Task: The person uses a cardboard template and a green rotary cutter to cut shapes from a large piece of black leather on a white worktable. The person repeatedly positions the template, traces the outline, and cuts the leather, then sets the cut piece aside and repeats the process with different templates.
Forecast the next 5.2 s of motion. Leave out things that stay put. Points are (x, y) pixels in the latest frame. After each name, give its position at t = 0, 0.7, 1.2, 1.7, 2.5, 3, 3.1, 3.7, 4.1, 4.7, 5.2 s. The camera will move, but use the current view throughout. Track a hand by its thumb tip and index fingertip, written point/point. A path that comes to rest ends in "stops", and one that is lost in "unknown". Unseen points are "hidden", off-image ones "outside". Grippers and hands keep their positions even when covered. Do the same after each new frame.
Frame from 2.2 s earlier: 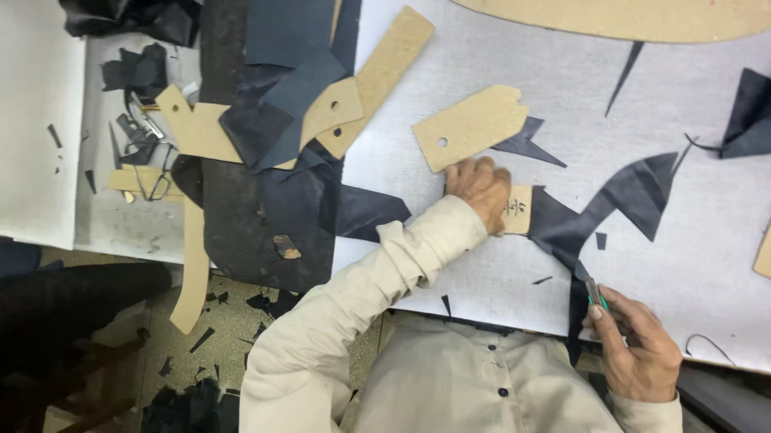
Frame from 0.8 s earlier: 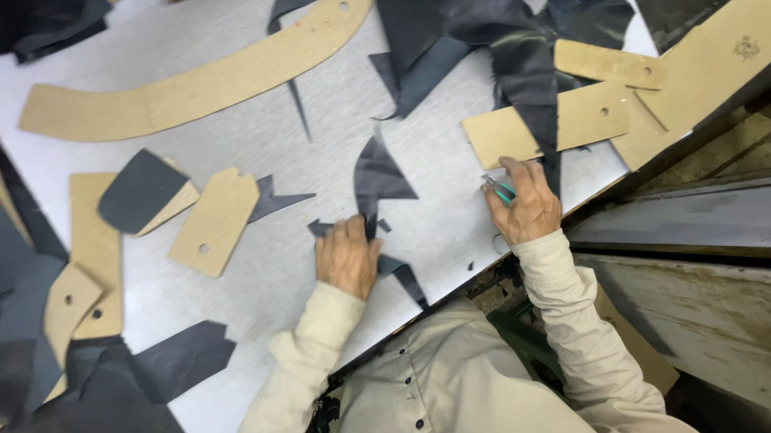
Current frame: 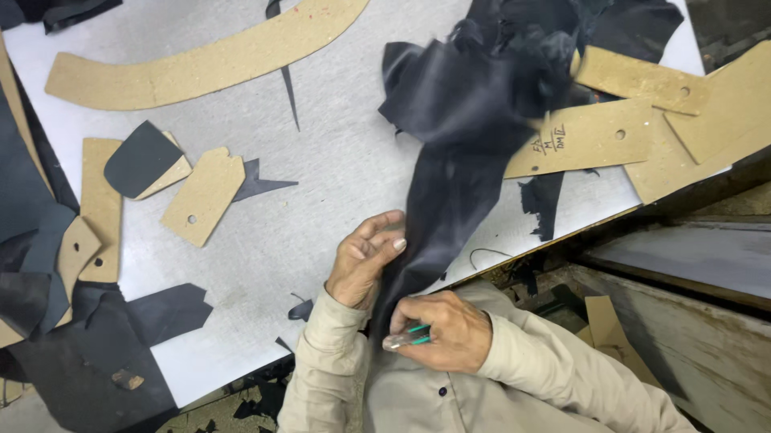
green-handled cutter: (408, 338) (479, 262) (484, 233) (490, 200) (520, 267) (425, 252) (436, 246) (509, 278) (466, 255) (452, 245) (461, 246)
large black leather piece: (464, 144) (398, 232) (264, 130) (365, 201) (378, 218) (358, 212) (356, 213) (360, 200) stops
blue-grey curved leather piece: (42, 253) (42, 253) (42, 253) (42, 253) (42, 253) (42, 253) (42, 253) (42, 253) (42, 253) (42, 253) (72, 234)
small glossy dark leather piece: (22, 301) (22, 301) (22, 301) (22, 301) (22, 301) (22, 301) (22, 301) (22, 301) (22, 301) (22, 301) (36, 276)
left hand: (396, 245)/(402, 220) (301, 295)/(291, 290) (132, 145)/(97, 134) (301, 260)/(279, 238) (472, 292)/(435, 209) (341, 285)/(270, 242) (323, 285)/(250, 249) (350, 318)/(312, 274) (363, 315)/(345, 289) (267, 322)/(244, 316) (76, 300)/(46, 272)
right hand: (393, 341)/(406, 328) (458, 269)/(473, 263) (525, 115)/(545, 110) (465, 208)/(480, 183) (494, 275)/(504, 257) (412, 255)/(423, 211) (417, 249)/(431, 203) (492, 266)/(517, 236) (450, 253)/(447, 215) (435, 252)/(431, 213) (442, 244)/(445, 215)

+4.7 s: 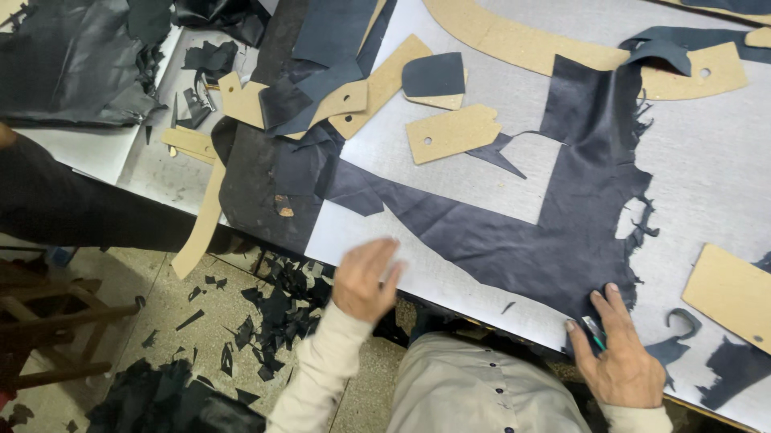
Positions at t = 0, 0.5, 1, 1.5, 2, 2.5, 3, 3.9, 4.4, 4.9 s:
green-handled cutter: (594, 336) (604, 343) (593, 357) (537, 313) (530, 303) (580, 350) (641, 388) (549, 354) (531, 348) (592, 352)
curved tapered cardboard template with hole: (307, 108) (312, 117) (347, 177) (439, 239) (449, 228) (568, 285) (530, 289) (490, 272) (509, 283) (503, 281)
blue-grey curved leather piece: (319, 87) (331, 93) (391, 162) (495, 240) (398, 142) (403, 146) stops
small glossy dark leather piece: (284, 106) (291, 102) (334, 142) (451, 221) (365, 133) (360, 138) stops
left hand: (403, 261)/(393, 242) (293, 136)/(298, 105) (310, 183)/(322, 171) (409, 250)/(429, 237) (344, 178)/(342, 154) (455, 288)/(460, 286) (448, 235)/(436, 210) (437, 239)/(433, 219) (416, 259)/(425, 237) (411, 258)/(421, 245)
right hand: (571, 327)/(597, 295) (584, 327)/(611, 307) (590, 343)/(609, 329) (529, 306)/(560, 278) (507, 298)/(519, 293) (578, 314)/(583, 309) (622, 346)/(638, 337) (542, 334)/(557, 317) (526, 333)/(547, 307) (591, 332)/(615, 314)

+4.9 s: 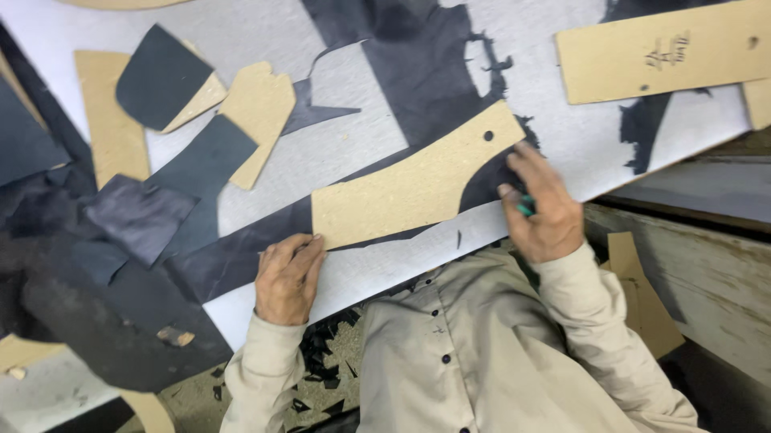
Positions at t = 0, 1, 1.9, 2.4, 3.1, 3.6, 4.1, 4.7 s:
green-handled cutter: (522, 204) (520, 173) (525, 174) (525, 174) (521, 174) (570, 185) (540, 201) (498, 190)
curved tapered cardboard template with hole: (416, 186) (410, 188) (419, 186) (420, 186) (415, 186) (405, 189) (397, 192) (391, 194)
left hand: (322, 255)/(319, 237) (325, 261)/(321, 251) (315, 260)/(319, 247) (329, 257)/(320, 234) (325, 253)/(318, 236) (327, 242)/(325, 214) (314, 251)/(314, 225) (314, 245)/(318, 219)
right hand: (510, 187)/(516, 157) (508, 162)/(506, 131) (513, 164)/(508, 138) (513, 165)/(509, 139) (510, 161)/(504, 137) (540, 171)/(524, 152) (523, 184)/(503, 155) (526, 179)/(492, 149)

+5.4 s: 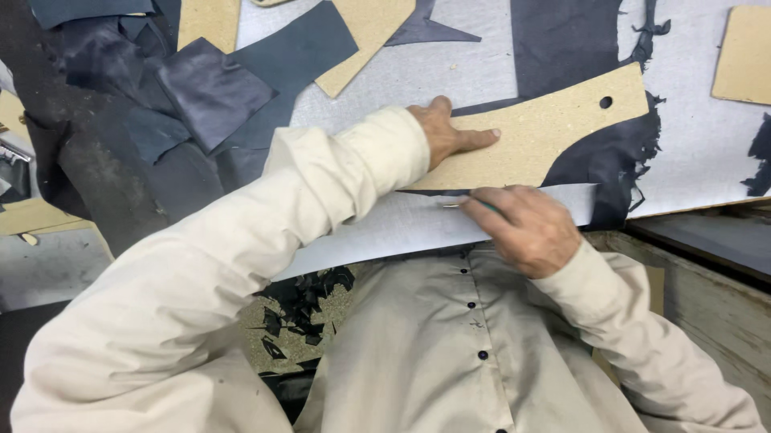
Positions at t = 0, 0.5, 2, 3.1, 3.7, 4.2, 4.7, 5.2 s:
green-handled cutter: (479, 206) hidden (641, 137) hidden outside (628, 205) (620, 157) (564, 177)
curved tapered cardboard template with hole: (524, 138) (532, 146) (483, 141) (501, 161) (483, 163) (487, 150) (499, 169) (485, 183)
left hand: (469, 155)/(496, 144) (423, 171)/(506, 141) (523, 155)/(575, 111) (521, 269)/(485, 185) (511, 264)/(483, 177) (490, 195)/(493, 146) (538, 131)/(594, 113) (538, 167)/(599, 121)
right hand: (496, 222)/(471, 201) (418, 223)/(405, 207) (659, 154)/(653, 134) (449, 165)/(440, 130) (723, 53)/(690, 40) (625, 192)/(640, 170) (612, 153)/(634, 143) (574, 163)/(605, 150)

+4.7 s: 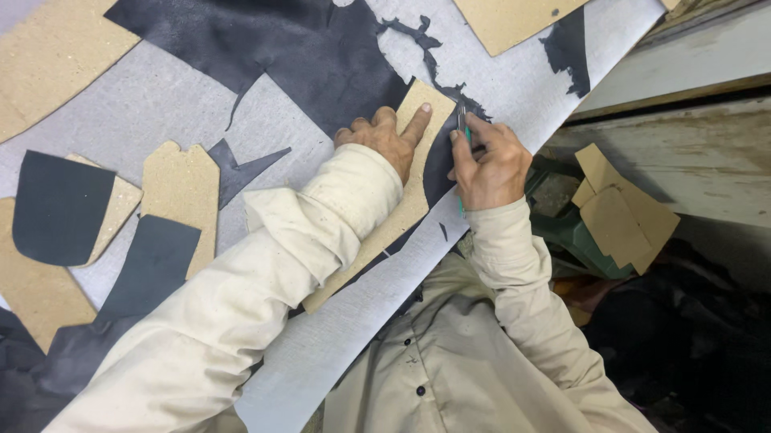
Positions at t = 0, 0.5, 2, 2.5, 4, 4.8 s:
green-handled cutter: (465, 132) (439, 176) hidden (358, 327) (423, 234) (494, 180)
curved tapered cardboard template with hole: (392, 198) (391, 217) (413, 169) (415, 166) (376, 236) (421, 187)
black curved leather cutout: hidden hidden hidden hidden (335, 222) (330, 247)
left hand: (395, 151)/(425, 107) (418, 176)/(433, 110) (362, 199)/(412, 128) (367, 204)/(407, 129) (318, 255)/(280, 238) (286, 295)/(280, 289)
right hand: (457, 134)/(466, 115) (437, 161)/(450, 136) (318, 278)/(323, 270) (371, 342)/(355, 319) (409, 247)/(402, 184) (459, 174)/(456, 168)

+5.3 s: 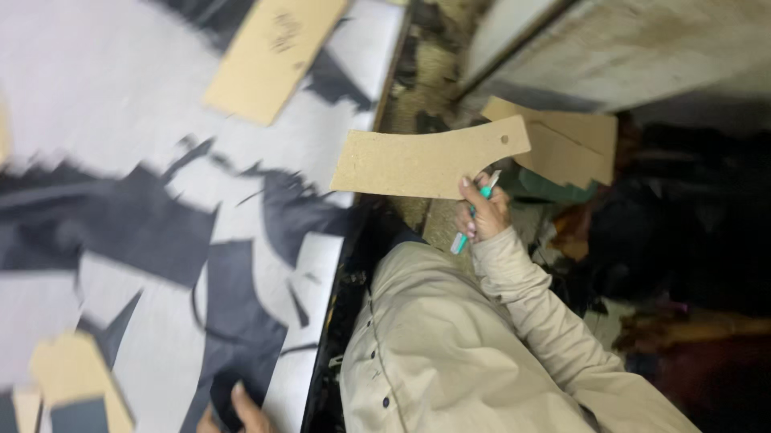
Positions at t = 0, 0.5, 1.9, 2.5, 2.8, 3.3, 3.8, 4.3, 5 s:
green-handled cutter: (476, 210) (571, 210) (194, 370) (249, 227) (244, 297) (55, 269) (174, 246) (183, 249) (322, 183)
curved tapered cardboard template with hole: (428, 162) (568, 144) hidden hidden hidden hidden hidden hidden hidden
blue-grey curved leather piece: (78, 417) hidden outside (241, 374) (217, 400) (142, 400) outside outside hidden
black curved leather cutout: (239, 331) (237, 304) (223, 398) (162, 406) (125, 410) (52, 419) hidden hidden hidden
left hand: (236, 359)/(221, 364) (228, 325)/(227, 333) outside outside (218, 422)/outside outside/(140, 396) outside outside outside
right hand: (463, 178)/(472, 185) (568, 168)/(575, 173) (181, 388)/(168, 375) (257, 258)/(256, 221) (254, 307)/(234, 294) (58, 315)/(17, 290) (160, 271)/(159, 251) (166, 273)/(170, 256) (298, 194)/(288, 167)

